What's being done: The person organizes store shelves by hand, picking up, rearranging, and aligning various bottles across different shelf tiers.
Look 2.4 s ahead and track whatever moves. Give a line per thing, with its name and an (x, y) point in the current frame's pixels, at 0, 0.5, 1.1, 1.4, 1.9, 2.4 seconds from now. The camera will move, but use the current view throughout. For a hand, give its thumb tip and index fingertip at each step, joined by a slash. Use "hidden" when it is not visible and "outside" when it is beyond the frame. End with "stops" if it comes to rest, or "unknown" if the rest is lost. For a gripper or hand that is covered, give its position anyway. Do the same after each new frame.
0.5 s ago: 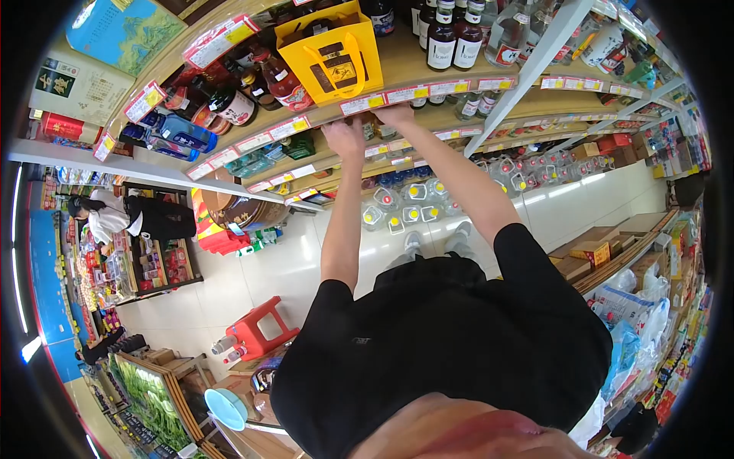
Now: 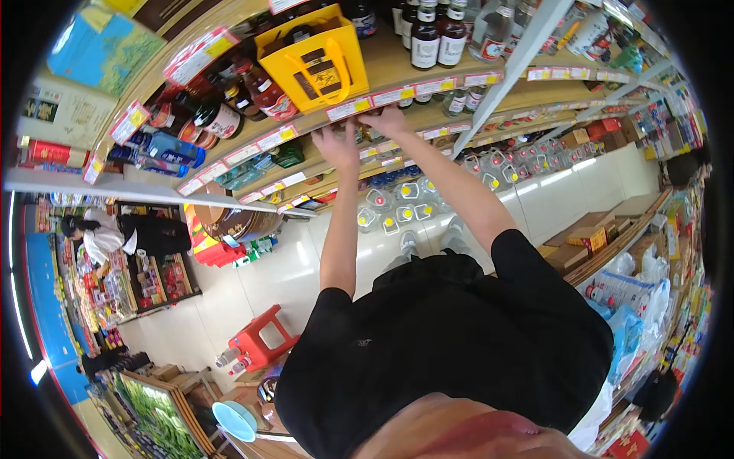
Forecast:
small clear liquor bottle with white label: (455, 102) (455, 102) (454, 98) (429, 104) (413, 106) (421, 105)
left hand: (347, 122)/(331, 120) (410, 194)/(404, 186) (470, 107)/(447, 89) (450, 113)/(431, 104) (434, 117)/(416, 108) (442, 114)/(423, 107)
right hand: (360, 120)/(376, 96) (470, 185)/(472, 180) (501, 103)/(504, 90) (494, 108)/(492, 93) stops

